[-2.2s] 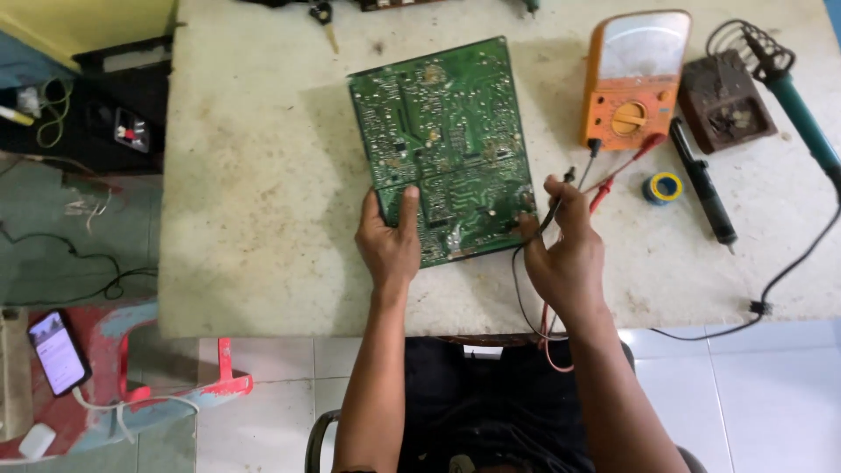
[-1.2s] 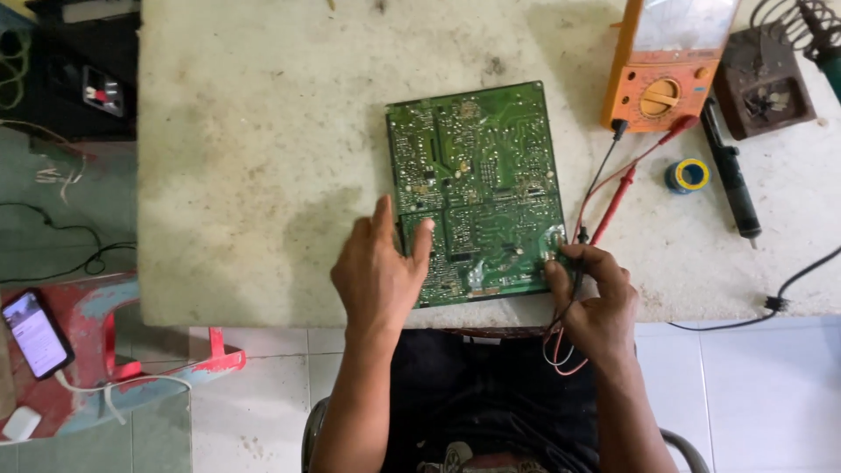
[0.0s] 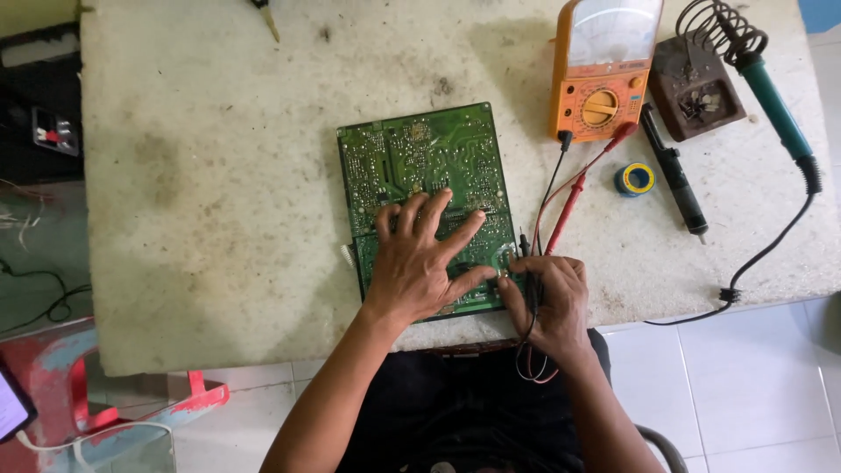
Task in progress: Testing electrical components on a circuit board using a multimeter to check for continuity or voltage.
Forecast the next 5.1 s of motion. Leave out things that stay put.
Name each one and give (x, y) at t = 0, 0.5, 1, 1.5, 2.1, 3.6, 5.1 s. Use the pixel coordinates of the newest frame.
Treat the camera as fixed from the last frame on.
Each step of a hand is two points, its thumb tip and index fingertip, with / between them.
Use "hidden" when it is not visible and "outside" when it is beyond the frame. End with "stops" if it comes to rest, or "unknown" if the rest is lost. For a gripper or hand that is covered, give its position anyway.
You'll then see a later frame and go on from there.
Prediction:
red multimeter probe: (565, 214) (565, 214) (565, 214) (565, 214) (565, 214) (627, 279) (325, 281)
black multimeter probe: (527, 261) (527, 263) (528, 263) (528, 265) (528, 265) (670, 339) (544, 255)
left hand: (491, 273)/(479, 216) (489, 269)/(488, 209) (490, 269)/(485, 213) (491, 273)/(477, 215) (491, 274)/(471, 213) (526, 405)/(530, 367) (347, 258)/(331, 234)
right hand: (498, 279)/(514, 271) (500, 279)/(512, 270) (498, 280)/(513, 270) (500, 279)/(512, 271) (501, 280)/(512, 269) (645, 343)/(657, 348) (524, 243)/(527, 230)

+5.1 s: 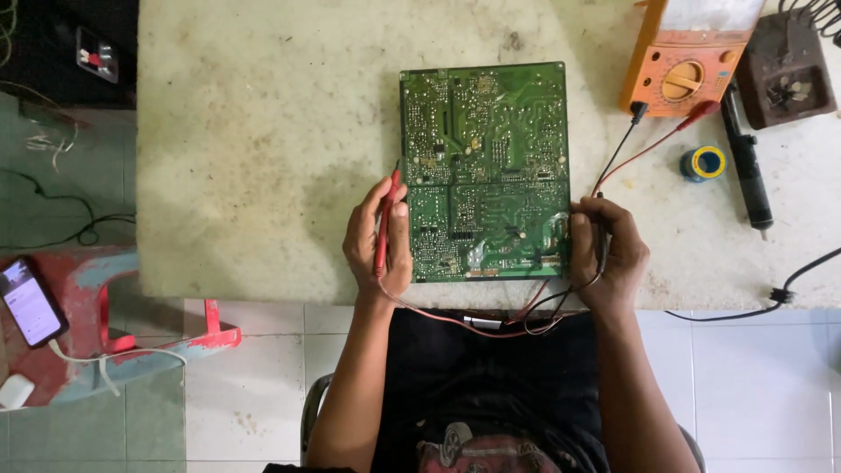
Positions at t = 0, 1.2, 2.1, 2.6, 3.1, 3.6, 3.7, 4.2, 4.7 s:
right hand: (581, 215)/(586, 202) (575, 218)/(578, 210) (577, 219)/(579, 209) (579, 220)/(580, 211) (578, 221)/(580, 212) (579, 220)/(582, 212) (578, 220)/(581, 212) (743, 420)/(646, 395) (767, 459)/(594, 447)

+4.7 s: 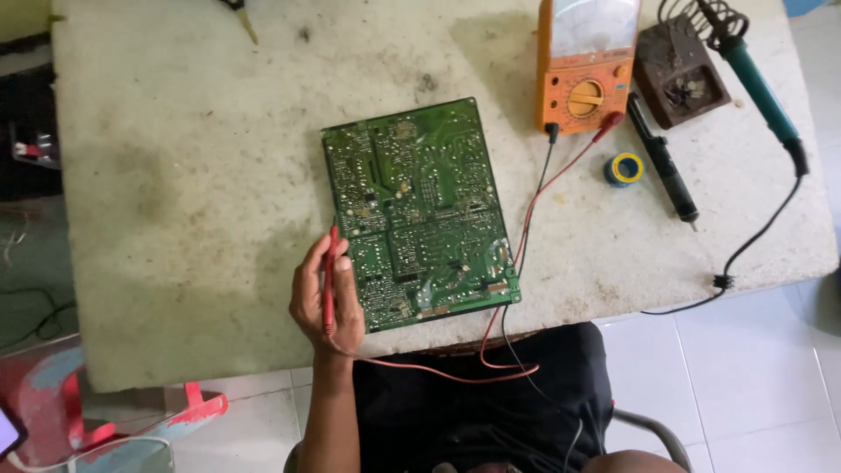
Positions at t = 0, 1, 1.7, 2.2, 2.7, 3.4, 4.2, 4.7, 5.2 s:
red multimeter probe: (330, 279) (417, 187) stops
left hand: (345, 258)/(329, 237) (437, 168)/(433, 144) (439, 174)/(438, 156) stops
right hand: outside (516, 138)/(527, 135) (509, 139)/(514, 139) stops

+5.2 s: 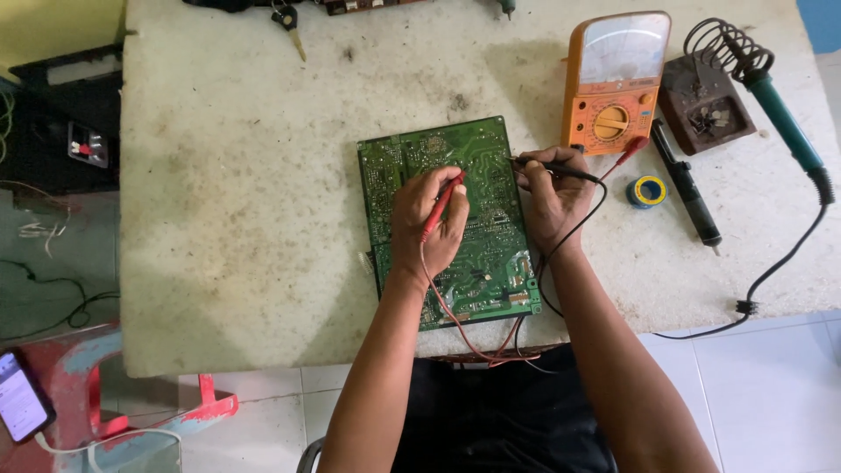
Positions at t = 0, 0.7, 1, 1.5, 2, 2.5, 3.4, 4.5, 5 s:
red multimeter probe: (442, 205) (442, 203) (440, 205) (424, 211) stops
left hand: (461, 186)/(463, 173) (461, 187)/(463, 171) (462, 187)/(464, 172) (441, 191)/(443, 178) stops

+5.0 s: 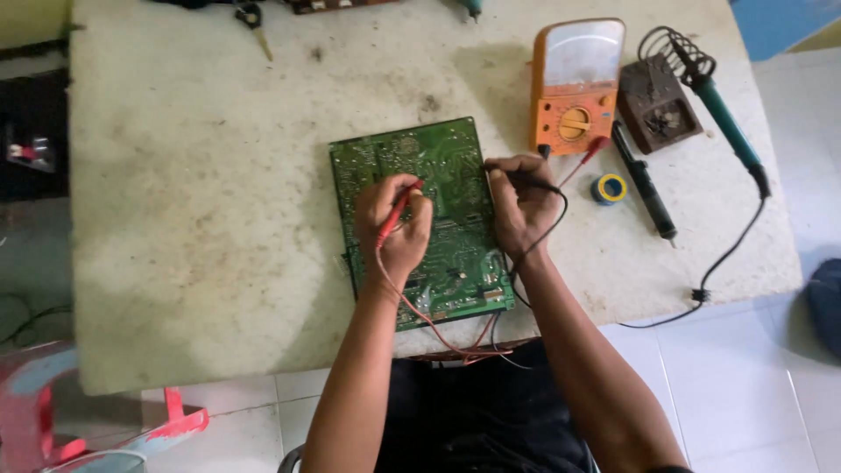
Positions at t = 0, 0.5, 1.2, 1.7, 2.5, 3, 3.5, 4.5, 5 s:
black multimeter probe: (520, 176) (482, 190) (477, 190) (478, 188) (481, 191) (479, 189) (471, 189) stops
left hand: (412, 194)/(416, 183) (413, 196)/(417, 188) (412, 195)/(417, 185) (413, 192)/(417, 182) (415, 194)/(419, 185) (411, 202)/(415, 193) stops
right hand: (490, 171)/(497, 168) (453, 195)/(462, 185) (451, 193)/(458, 183) (450, 192)/(459, 182) (450, 194)/(461, 182) (450, 189)/(459, 176) (449, 190)/(454, 173) stops

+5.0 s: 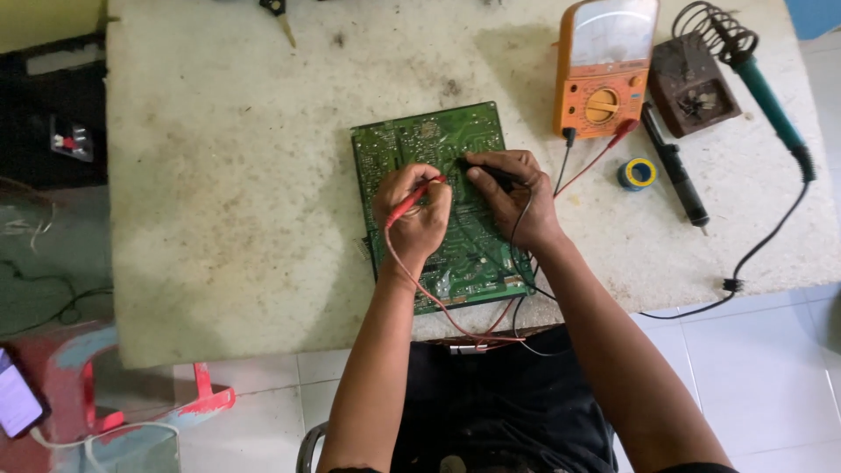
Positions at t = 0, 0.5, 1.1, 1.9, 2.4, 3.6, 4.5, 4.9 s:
black multimeter probe: (493, 172) (505, 175) (506, 170) (505, 170) (509, 173) stops
right hand: (472, 174)/(472, 156) (478, 171)/(483, 164) (474, 170)/(482, 164) (480, 171)/(486, 162) (476, 176)/(482, 172) (482, 180)/(489, 176) stops

